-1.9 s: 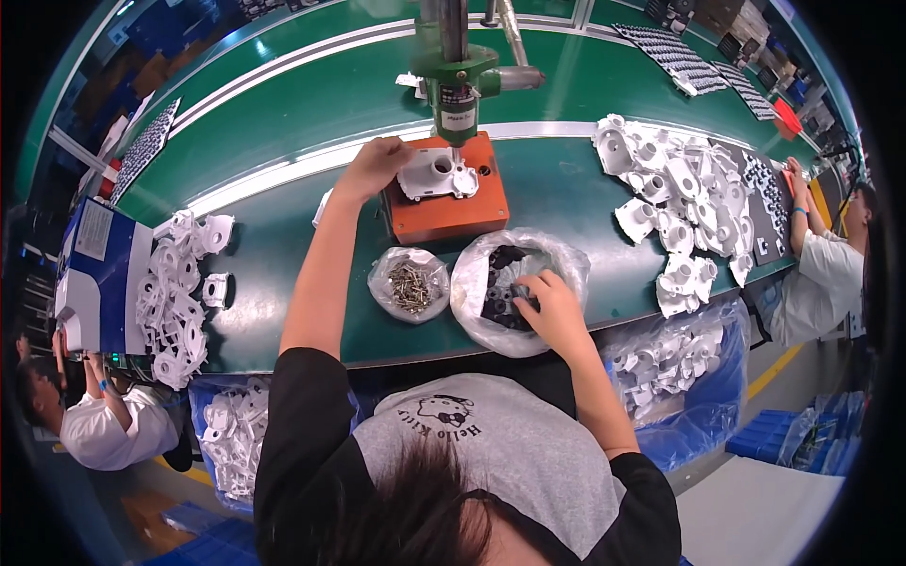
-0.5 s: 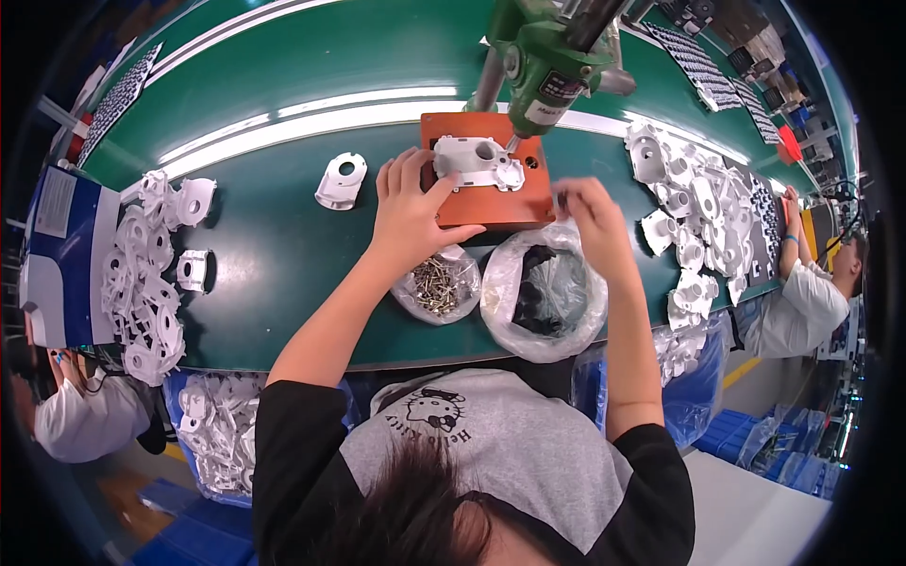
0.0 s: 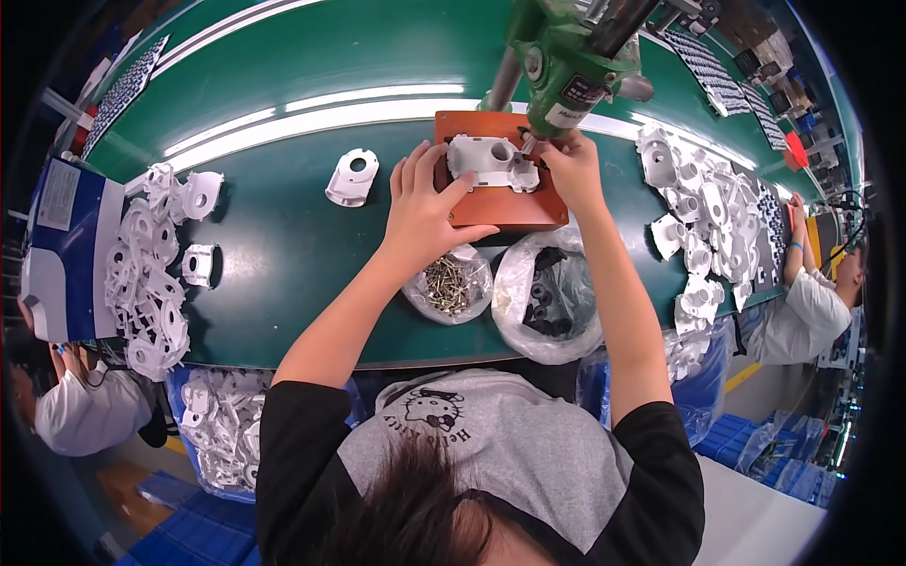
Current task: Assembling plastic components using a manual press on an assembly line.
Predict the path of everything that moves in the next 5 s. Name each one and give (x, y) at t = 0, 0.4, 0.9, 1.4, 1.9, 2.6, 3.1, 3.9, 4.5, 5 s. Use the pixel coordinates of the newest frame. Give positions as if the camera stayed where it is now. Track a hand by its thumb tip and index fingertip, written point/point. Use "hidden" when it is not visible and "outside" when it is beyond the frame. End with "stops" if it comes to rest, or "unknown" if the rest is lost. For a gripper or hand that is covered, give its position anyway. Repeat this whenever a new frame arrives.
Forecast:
small black plastic knob: (556, 186) (540, 173) (520, 157) stops
right hand: (534, 140)/(529, 123) (526, 161)/(528, 154) (530, 164)/(533, 156) (524, 172)/(525, 162) (521, 172)/(523, 159) (445, 294)/(443, 278) (450, 283)/(453, 273) (534, 153)/(537, 149) stops

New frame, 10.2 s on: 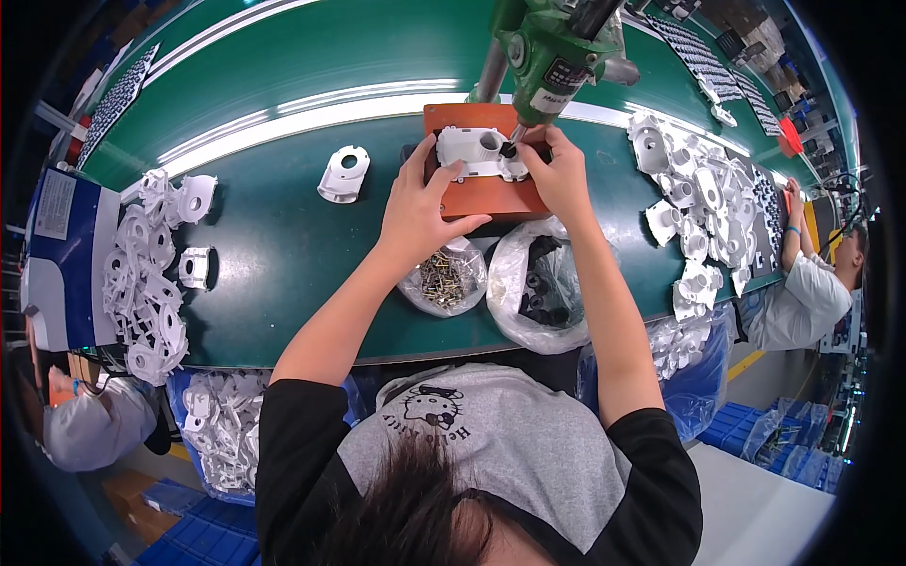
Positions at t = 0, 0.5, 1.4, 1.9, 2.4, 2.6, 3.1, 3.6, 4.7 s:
white plastic housing assembly: (480, 153) (479, 152) (480, 152) (480, 151) (483, 152) (483, 152) (485, 150) (482, 145) (506, 139)

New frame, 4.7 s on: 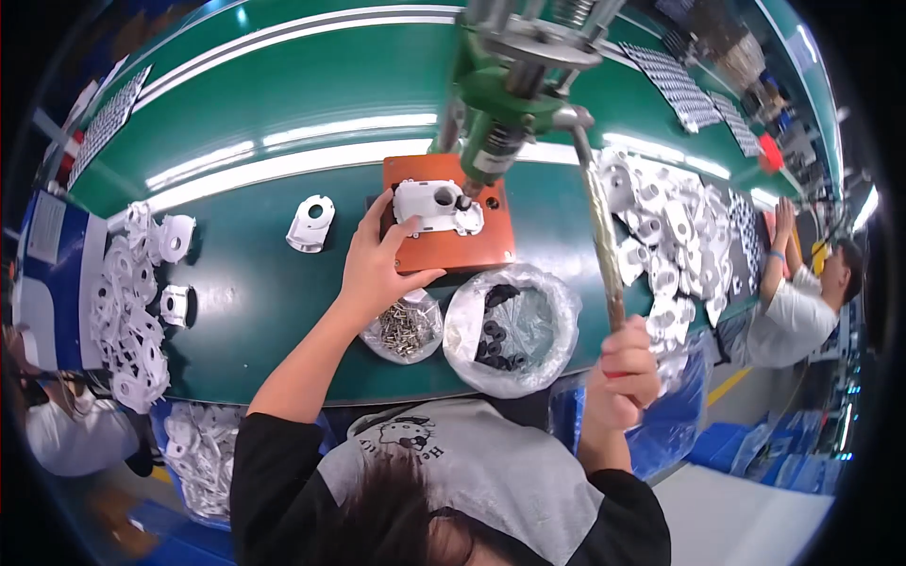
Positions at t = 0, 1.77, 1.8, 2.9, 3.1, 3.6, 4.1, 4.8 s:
white plastic housing assembly: (436, 208) (375, 70) stops
metal press lever with red grip: (600, 226) (580, 56) stops
white plastic housing with tube socket: (630, 260) (617, 257) (618, 257) (537, 306) (517, 310) (525, 304) (535, 301) (496, 275)
white plastic cover plate with hole: (176, 304) (176, 304) (176, 304) (431, 289) (502, 324) (511, 313) (518, 305) (484, 284)
left hand: (431, 271)/(411, 221) (303, 220)/(279, 195) (296, 218)/(268, 192) (366, 247)/(421, 235) (508, 355)/(494, 285) (519, 345)/(516, 290) (516, 341)/(515, 285) (457, 274)/(443, 257)
right hand: (622, 371)/(620, 366) (597, 262)/(622, 245) (599, 262)/(624, 246) (518, 337)/(555, 267) (521, 310)/(509, 266) (532, 302)/(519, 273) (537, 301)/(528, 274) (530, 312)/(523, 285)

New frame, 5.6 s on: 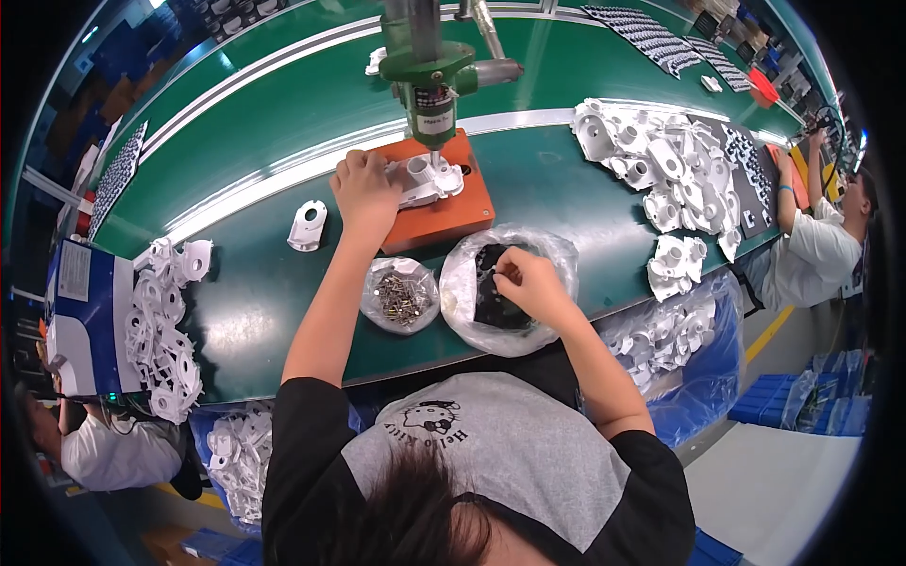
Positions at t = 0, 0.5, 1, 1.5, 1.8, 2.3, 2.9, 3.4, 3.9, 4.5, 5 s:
white plastic housing with tube socket: (425, 180) (427, 182) (430, 185) (435, 178) (443, 173) (447, 178) (449, 183) (449, 182) (449, 185) stops
small black plastic knob: hidden (502, 245) (463, 166) (448, 172) (439, 175) stops
left hand: (398, 169)/(381, 161) (406, 194)/(397, 164) (437, 241)/(420, 199) (407, 193)/(389, 175) (404, 181)/(371, 155) (410, 187)/(387, 158) stops
right hand: (496, 279)/(500, 269) (509, 250)/(497, 237) (472, 171)/(466, 162) (445, 195)/(441, 176) (447, 196)/(444, 179) (414, 306)/(415, 298) (429, 251)/(426, 248) (459, 163)/(459, 155) (450, 167)/(454, 161) (460, 210)/(451, 189) outside

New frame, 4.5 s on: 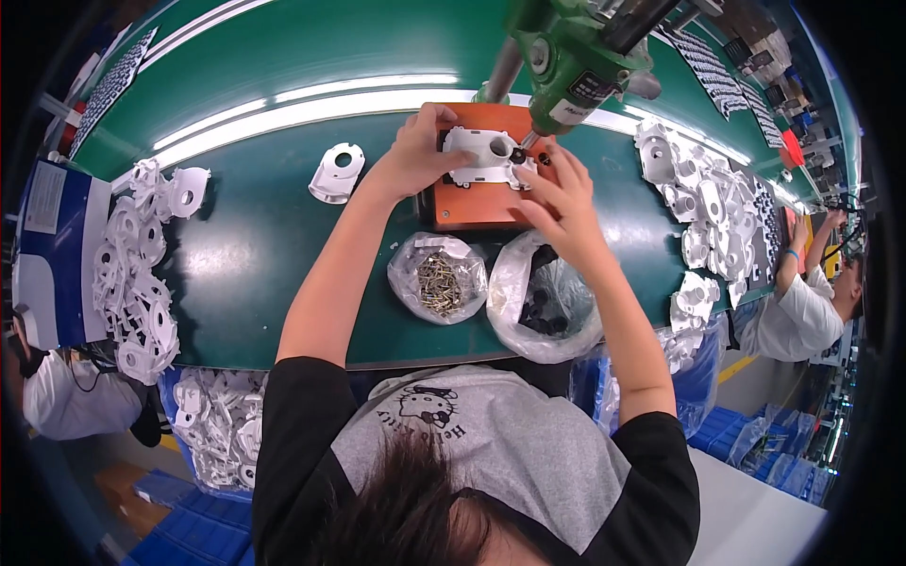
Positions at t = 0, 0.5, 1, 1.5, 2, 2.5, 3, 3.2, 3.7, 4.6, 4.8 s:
metal press lever with red grip: hidden hidden (736, 130) (733, 141) (661, 35) stops
white plastic housing with tube socket: (488, 157) (495, 161) (473, 163) (463, 152) (423, 142) (358, 32) stops
white plastic cover plate with hole: (188, 191) (188, 191) (188, 191) (188, 191) (188, 191) (188, 191) (180, 200) (194, 169) (502, 282) (557, 334) (554, 337)
white plastic housing with tube socket: (689, 313) (689, 313) (689, 313) (689, 313) (689, 313) (681, 276) (652, 254) (649, 262) (650, 304) (563, 323) (562, 327)
white plastic housing with tube socket: (699, 290) (699, 290) (699, 290) (699, 290) (699, 290) (699, 284) (644, 233) (639, 242) (685, 282) stops
left hand: (470, 156)/(449, 120) (467, 157)/(448, 120) (462, 160)/(441, 126) (465, 159)/(425, 151) (428, 127)/(411, 154) (359, 90)/(356, 94) (174, 210)/(168, 227) (181, 182)/(183, 175) (442, 203)/(477, 221) (553, 238)/(568, 262) (548, 234)/(551, 266)
right hand: (526, 199)/(522, 174) outside (844, 306)/(816, 290) (740, 176)/(737, 147) (632, 235)/(642, 216) (661, 272)/(683, 261) (631, 261)/(670, 246) (636, 271)/(665, 260) (668, 280)/(687, 248) (579, 275)/(561, 274) (576, 292)/(561, 286)

